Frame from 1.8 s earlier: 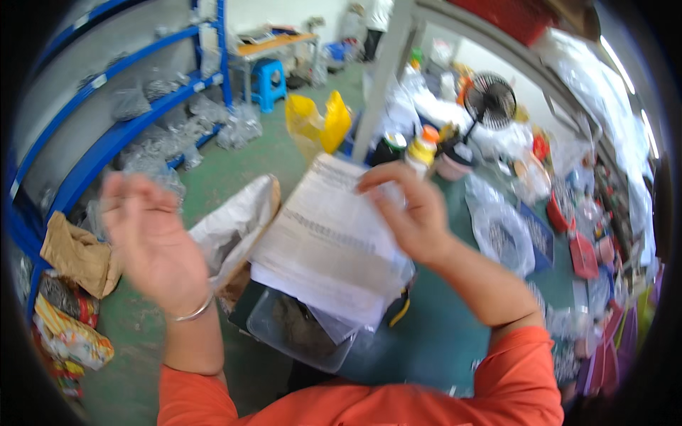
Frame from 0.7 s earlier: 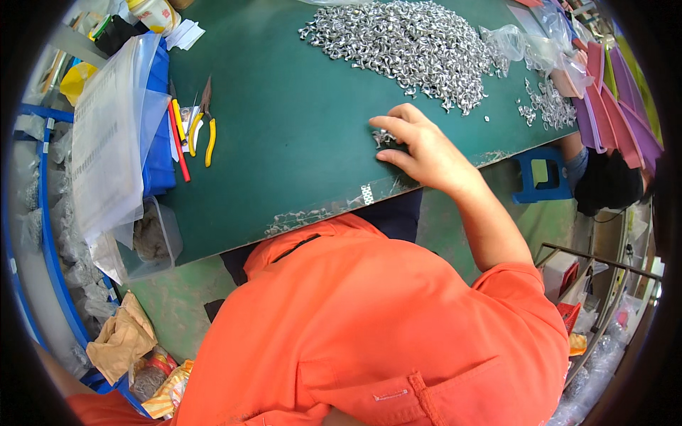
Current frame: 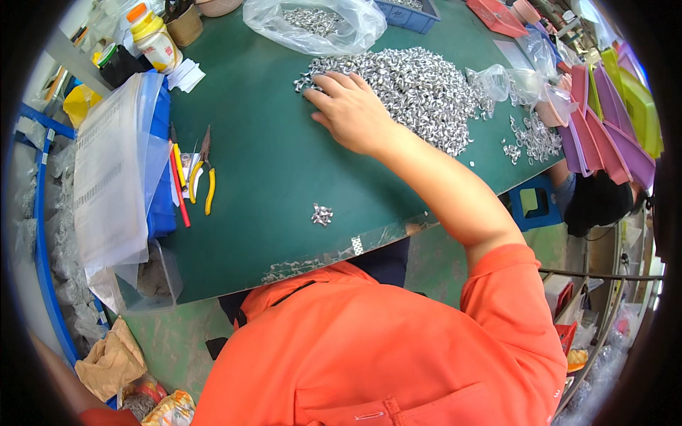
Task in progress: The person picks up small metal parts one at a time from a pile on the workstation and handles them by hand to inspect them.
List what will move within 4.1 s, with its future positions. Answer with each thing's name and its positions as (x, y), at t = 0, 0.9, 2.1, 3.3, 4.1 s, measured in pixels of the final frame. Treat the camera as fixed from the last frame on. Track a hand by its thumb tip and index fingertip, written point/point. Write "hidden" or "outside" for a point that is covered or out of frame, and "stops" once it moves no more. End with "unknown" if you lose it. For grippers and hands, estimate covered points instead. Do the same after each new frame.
large pile of silver metal parts: (410, 94) (394, 102) stops
small curved metal part: hidden hidden (392, 195) (342, 217) (358, 184)
left hand: (226, 164)/(229, 151) (212, 151)/(222, 138) (329, 218)/(328, 202) (331, 220)/(330, 215) (325, 222)/(323, 204)
right hand: (317, 114)/(313, 96) (392, 157)/(385, 137) (395, 202)/(398, 197) (342, 228)/(362, 204) (364, 188)/(366, 182)

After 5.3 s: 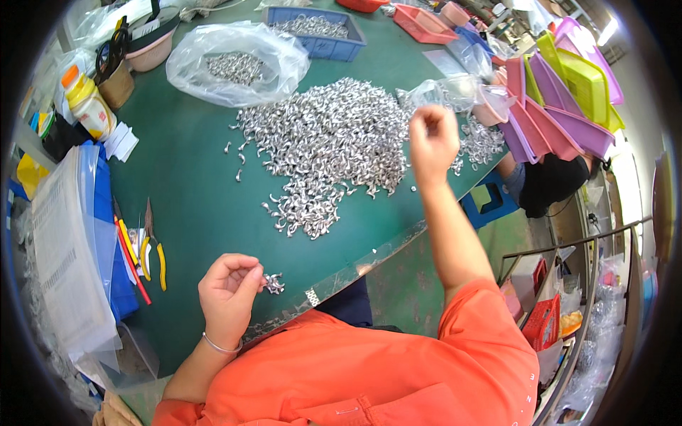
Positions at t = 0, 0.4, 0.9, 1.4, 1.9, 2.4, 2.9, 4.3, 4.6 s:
small curved metal part: hidden hidden hidden (335, 244) (339, 240) (299, 278) (297, 277) hidden hidden
left hand: (257, 268)/(254, 259) (258, 265)/(255, 256) (276, 277)/(279, 268) (273, 275)/(278, 266) (273, 275)/(276, 266) (286, 284)/(285, 277) (286, 284)/(284, 277) (289, 217)/(291, 203) (231, 192)/(236, 172)
right hand: (417, 115)/(420, 116) (382, 146)/(364, 132) (345, 244)/(324, 232) (337, 253)/(340, 240) (343, 244)/(345, 238) (298, 282)/(307, 272) (299, 283)/(312, 265) (316, 235)/(306, 222) (340, 194)/(332, 184)

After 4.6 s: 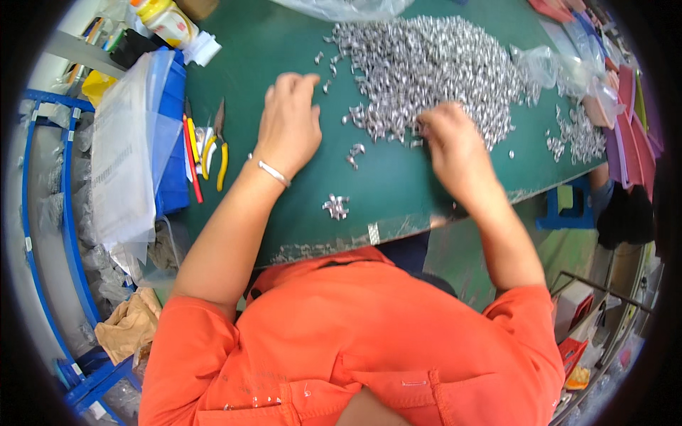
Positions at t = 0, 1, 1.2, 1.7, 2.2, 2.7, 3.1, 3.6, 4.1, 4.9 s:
large pile of silver metal parts: (424, 75) (430, 90) (443, 88) (427, 88) (432, 93) stops
small curved metal part: hidden hidden hidden hidden hidden (397, 169) (390, 184) (387, 190) (387, 193) (387, 199)
left hand: (312, 104)/(320, 83) (373, 18)/(374, 29) (389, 33)/(391, 47) (391, 48)/(394, 41) (347, 137)/(355, 125) (363, 172)/(371, 166) (372, 183)/(379, 170) (378, 187)/(384, 181) (378, 192)/(379, 174) (376, 200)/(377, 172)
right hand: (432, 130)/(425, 117) (373, 34)/(382, 35) (383, 63)/(386, 55) (431, 94)/(425, 67) (440, 166)/(434, 157) (400, 179)/(407, 171) (396, 191)/(402, 188) (393, 199)/(397, 194) (394, 200)/(402, 199) (388, 204)/(407, 200)

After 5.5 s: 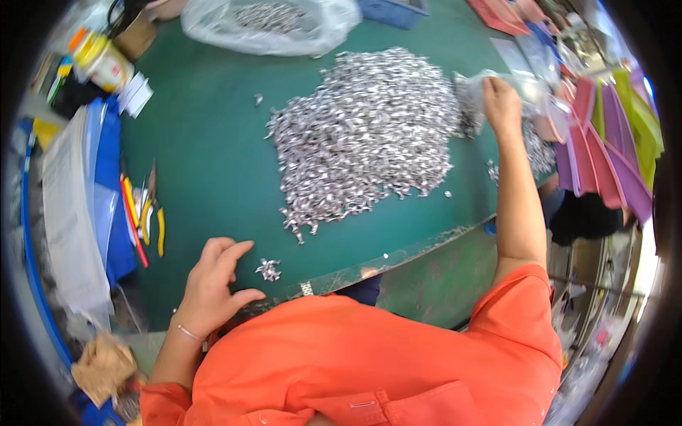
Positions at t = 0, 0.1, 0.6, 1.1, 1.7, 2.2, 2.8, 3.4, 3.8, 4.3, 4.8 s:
small curved metal part: (258, 99) (258, 99) (258, 99) (256, 108) (324, 213) (336, 235) (325, 242) (324, 253) (312, 260) stops
left hand: (253, 293)/(242, 252) (261, 304)/(249, 250) (295, 290)/(291, 276) (298, 282)/(292, 275) (279, 265)/(277, 260) (230, 53)/(238, 53) (271, 265)/(268, 257) (266, 253)/(278, 250) (312, 264)/(309, 260) (307, 260)/(307, 253) (304, 262)/(308, 256)
right hand: (480, 81)/(481, 79) (475, 74)/(476, 74) (322, 249)/(306, 238) (266, 109)/(262, 107) (329, 212)/(328, 206) (343, 237)/(340, 227) (334, 243)/(327, 235) (331, 253)/(326, 242) (318, 262)/(326, 254) (316, 267)/(328, 249) (317, 264)/(326, 255)

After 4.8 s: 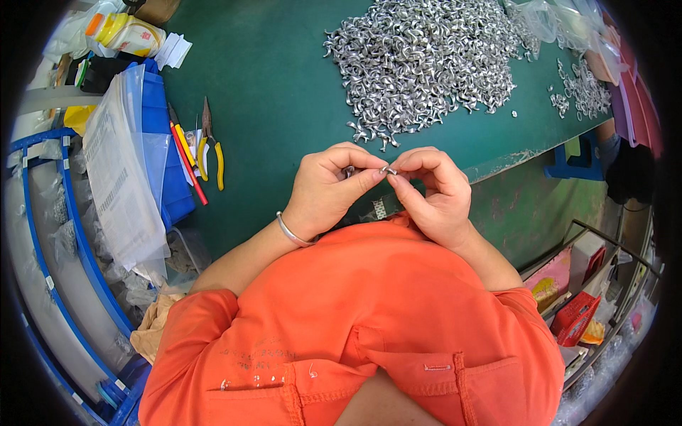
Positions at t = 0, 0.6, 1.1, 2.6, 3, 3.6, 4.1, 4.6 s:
small curved metal part: (388, 169) (403, 158) hidden hidden hidden hidden hidden hidden
left hand: (378, 175)/(381, 168) (368, 173)/(368, 169) (344, 159)/(344, 152) (370, 179)/(372, 165) (372, 172)/(374, 166) (353, 164)/(352, 161) (351, 154)/(349, 147) (345, 154)/(343, 149)
right hand: (392, 176)/(402, 166) (415, 164)/(419, 163) (529, 29)/(531, 20) (390, 180)/(396, 177) (388, 183)/(402, 176) (556, 27)/(555, 18) (401, 156)/(401, 148) (510, 108)/(513, 105)

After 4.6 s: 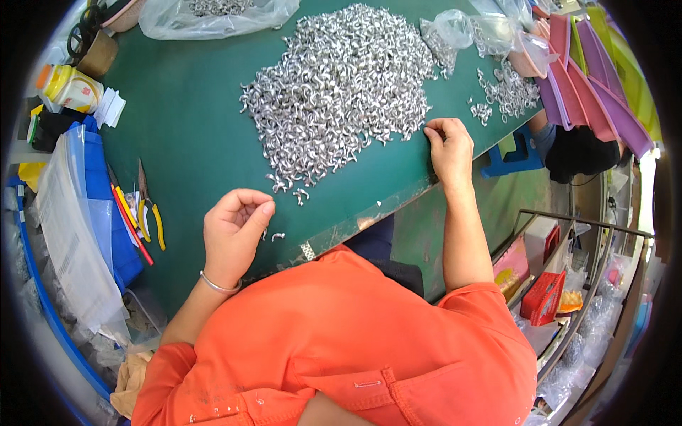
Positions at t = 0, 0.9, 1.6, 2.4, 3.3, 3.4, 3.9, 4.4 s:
small curved metal part: hidden hidden hidden hidden hidden hidden (352, 141) (344, 152)
left hand: (269, 204)/(267, 200) (268, 203)/(266, 197) (299, 169)/(290, 140) (285, 164)/(284, 151) (294, 174)/(293, 147) (292, 178)/(292, 154) (285, 159)/(284, 146) (311, 174)/(308, 159)
right hand: (430, 128)/(433, 125) (432, 143)/(434, 140) (324, 156)/(321, 94) (341, 166)/(336, 157) (321, 169)/(313, 150) (331, 172)/(322, 156) (369, 167)/(366, 157) (351, 157)/(351, 152)

